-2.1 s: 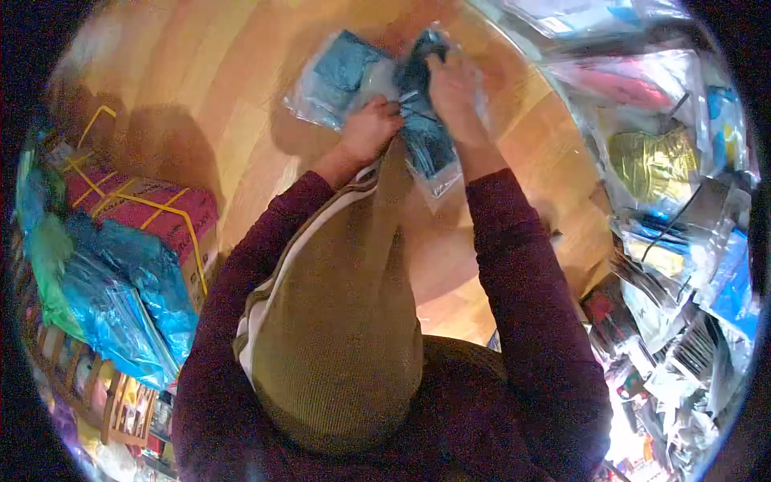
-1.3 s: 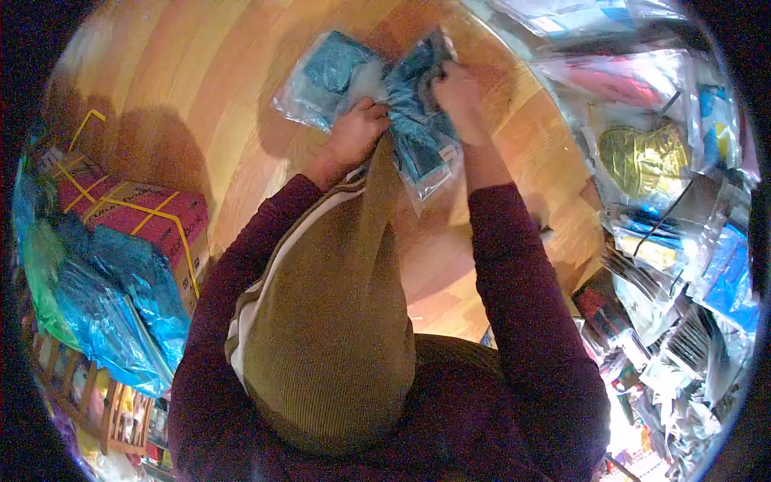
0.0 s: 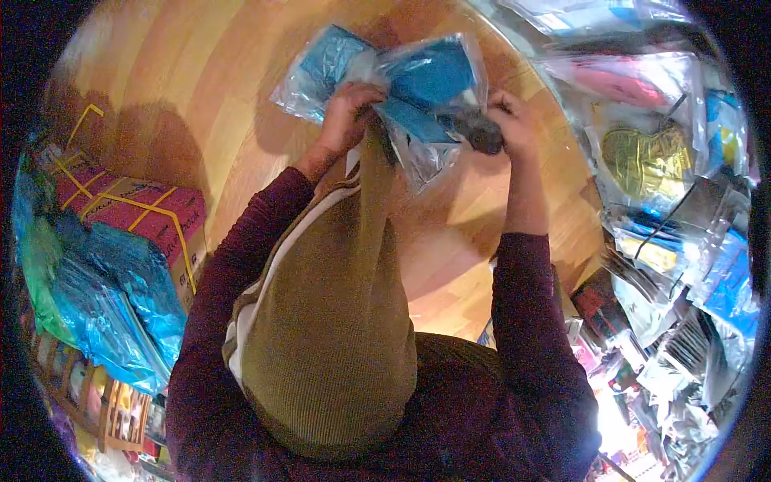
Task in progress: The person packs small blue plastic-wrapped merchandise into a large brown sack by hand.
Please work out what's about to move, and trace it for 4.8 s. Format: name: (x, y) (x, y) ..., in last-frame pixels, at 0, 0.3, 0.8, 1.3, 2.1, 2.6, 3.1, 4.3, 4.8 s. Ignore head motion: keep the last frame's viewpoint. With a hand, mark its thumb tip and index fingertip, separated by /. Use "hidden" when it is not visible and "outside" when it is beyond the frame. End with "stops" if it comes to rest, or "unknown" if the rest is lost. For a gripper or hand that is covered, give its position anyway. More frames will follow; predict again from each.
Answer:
dark grey cloth: (478, 130) (459, 156) (469, 159) (475, 160) (487, 152) (486, 149) (480, 126) (427, 120) (449, 120)
left hand: (371, 110)/(380, 99) (377, 104)/(376, 91) (393, 80)/(384, 72) (396, 89)/(390, 60) (405, 121)/(414, 102) (424, 140)/(451, 94) (420, 150)/(443, 140) (402, 143)/(416, 95) (402, 128)/(406, 91)
right hand: (486, 107)/(487, 106) (455, 164)/(450, 148) (460, 186)/(466, 123) (469, 137)/(467, 129) (488, 108)/(485, 106) (484, 98)/(478, 99) (458, 68)/(457, 72) (392, 157)/(398, 129) (427, 155)/(428, 133)

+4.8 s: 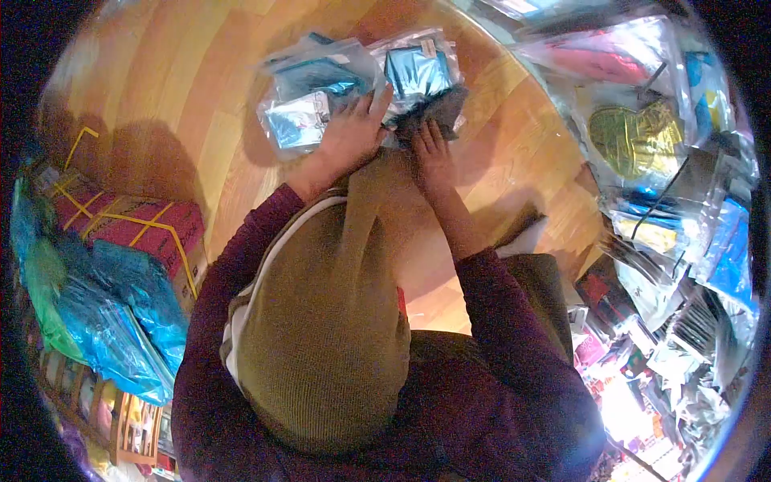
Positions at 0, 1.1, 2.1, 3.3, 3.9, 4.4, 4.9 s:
bunch of blue plastic-wrapped packets: (364, 87) (365, 95) (358, 94) (352, 93) stops
dark grey cloth: (434, 116) (470, 158) (433, 142) (384, 30) (329, 51) (346, 61) (318, 66)
left hand: (386, 127)/(386, 91) (373, 114)/(375, 90) (373, 115)/(372, 84) (370, 127)/(364, 111) (348, 105)/(343, 112) (344, 110)/(342, 115) (356, 133)/(357, 111)
right hand: (415, 153)/(414, 131) (471, 148)/(475, 136) (442, 135)/(450, 125) (423, 21)/(406, 8) (357, 105)/(344, 75) (352, 86)/(337, 71) (307, 104)/(305, 88)

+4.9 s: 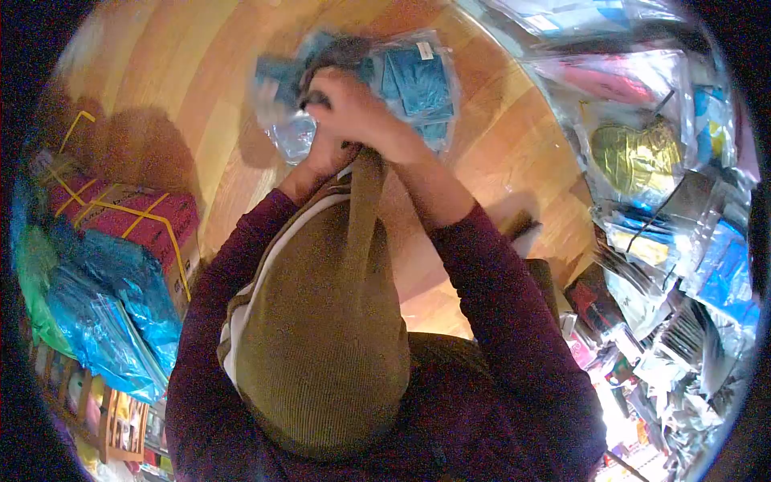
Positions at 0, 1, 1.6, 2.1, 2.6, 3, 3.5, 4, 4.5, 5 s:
dark grey cloth: (330, 63) (434, 92) (408, 59) (413, 100) (463, 146) (435, 147) (430, 150) (429, 150) (431, 143) (431, 153)
left hand: (362, 133)/(364, 111) (355, 115)/(349, 120) (348, 125)/(340, 131) (343, 124)/(337, 132) (343, 111)/(342, 122) (350, 111)/(344, 115) (349, 113)/(339, 119) (343, 110)/(335, 115) (344, 103)/(332, 109) (347, 109)/(337, 88)
right hand: (317, 101)/(315, 84) (413, 114)/(414, 86) (390, 82)/(387, 57) (394, 140)/(383, 113) (481, 127)/(476, 123) (444, 132)/(450, 132) (440, 138)/(451, 131) (438, 139)/(449, 136) (444, 135)/(452, 131) (446, 123)/(441, 115)

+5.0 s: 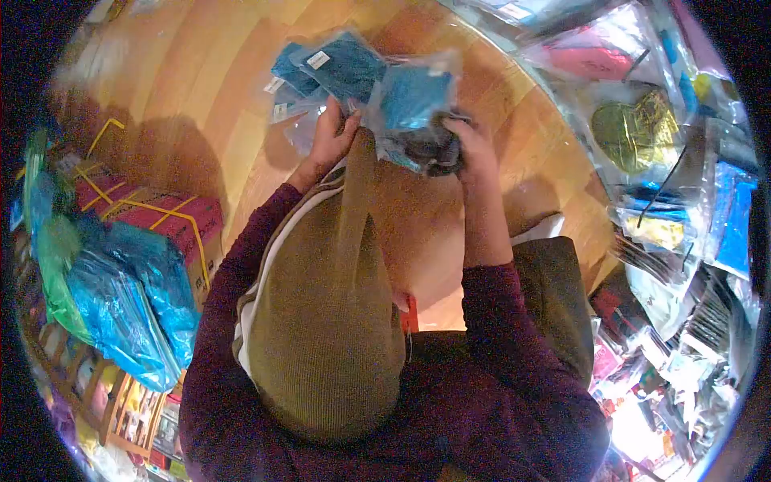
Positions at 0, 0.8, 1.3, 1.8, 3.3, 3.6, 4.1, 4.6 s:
bunch of blue plastic-wrapped packets: (364, 96) (340, 95) (351, 94) (355, 91) (353, 98) (351, 97) (353, 98) (350, 105)
dark grey cloth: (436, 147) (414, 65) (411, 90) (370, 64) (300, 81) (306, 62) (381, 85) (433, 125)
left hand: (358, 113)/(349, 95) (322, 98)/(326, 116) (329, 104)/(335, 118) (325, 106)/(329, 121) (328, 119)/(332, 116) (321, 116)/(328, 121) (324, 118)/(327, 130) (324, 114)/(329, 128)
right hand: (447, 118)/(442, 112) (412, 62)/(418, 55) (400, 111)/(412, 86) (372, 101)/(374, 73) (309, 114)/(307, 103) (312, 85)/(314, 78) (375, 123)/(368, 96) (434, 140)/(437, 125)

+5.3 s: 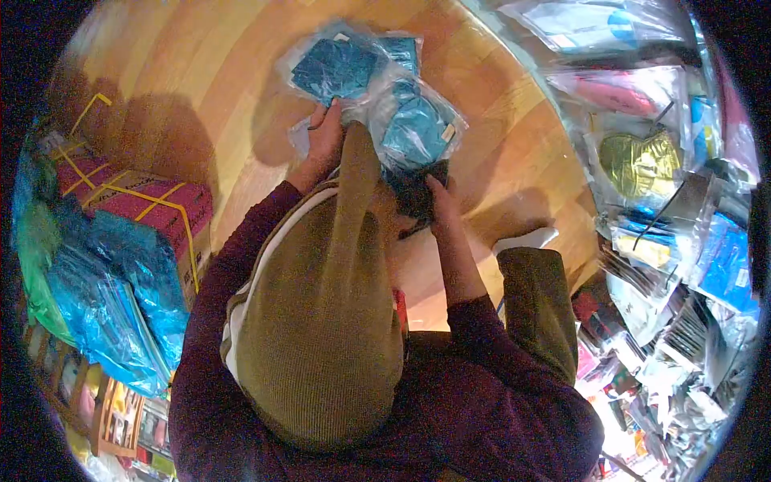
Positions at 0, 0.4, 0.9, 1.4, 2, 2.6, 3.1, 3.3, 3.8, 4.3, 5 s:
dark grey cloth: (419, 193) (426, 185) (424, 179) (439, 162) (359, 103) (415, 92) (397, 80) (401, 73) (454, 112) (440, 138) (441, 147)
left hand: (342, 103)/(343, 110) (346, 94)/(354, 108) (355, 94)/(360, 106) (370, 114)/(367, 103) (367, 124)/(357, 95) (340, 94)/(349, 109) (343, 94)/(352, 107) (347, 95)/(355, 108) (349, 100)/(348, 123) (345, 95)/(347, 113) (345, 97)/(346, 124)
right hand: (430, 175)/(430, 169) (436, 170)/(437, 160) (438, 167)/(442, 159) (451, 144)/(451, 130) (350, 85)/(360, 72) (434, 81)/(436, 71) (379, 108)/(388, 81) (387, 98)/(398, 73) (441, 134)/(457, 116) (478, 123)/(474, 117) (428, 157)/(431, 133)

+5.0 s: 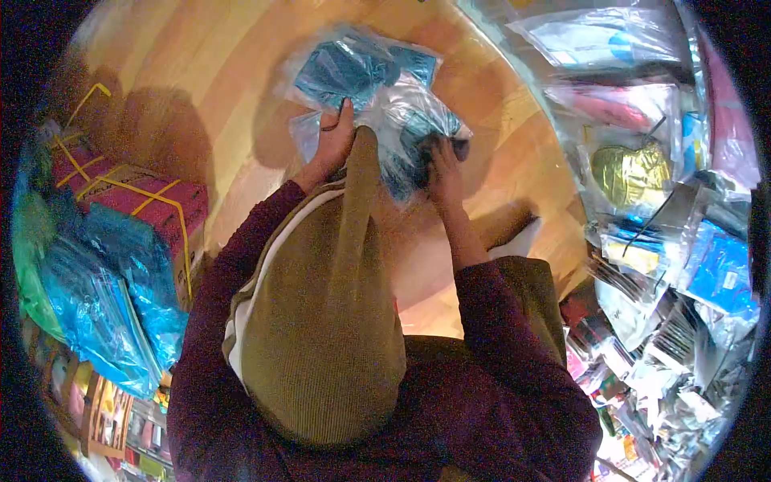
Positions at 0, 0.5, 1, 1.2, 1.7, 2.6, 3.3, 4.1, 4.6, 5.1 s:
dark grey cloth: (438, 154) (334, 80) (365, 61) (394, 25) (392, 43) (420, 145) (445, 212) (430, 209) (430, 209) (449, 214)
left hand: (349, 101)/(349, 127) (349, 106)/(349, 110) (346, 103)/(352, 103) (349, 105)/(352, 106) stops
right hand: (426, 163)/(430, 140) (347, 102)/(343, 82) (382, 66)/(370, 51) (399, 35)/(394, 23) (410, 52)/(404, 38) (423, 162)/(426, 149) (454, 191)/(447, 200) (435, 187)/(428, 187) (432, 191)/(427, 192) (453, 190)/(450, 191)

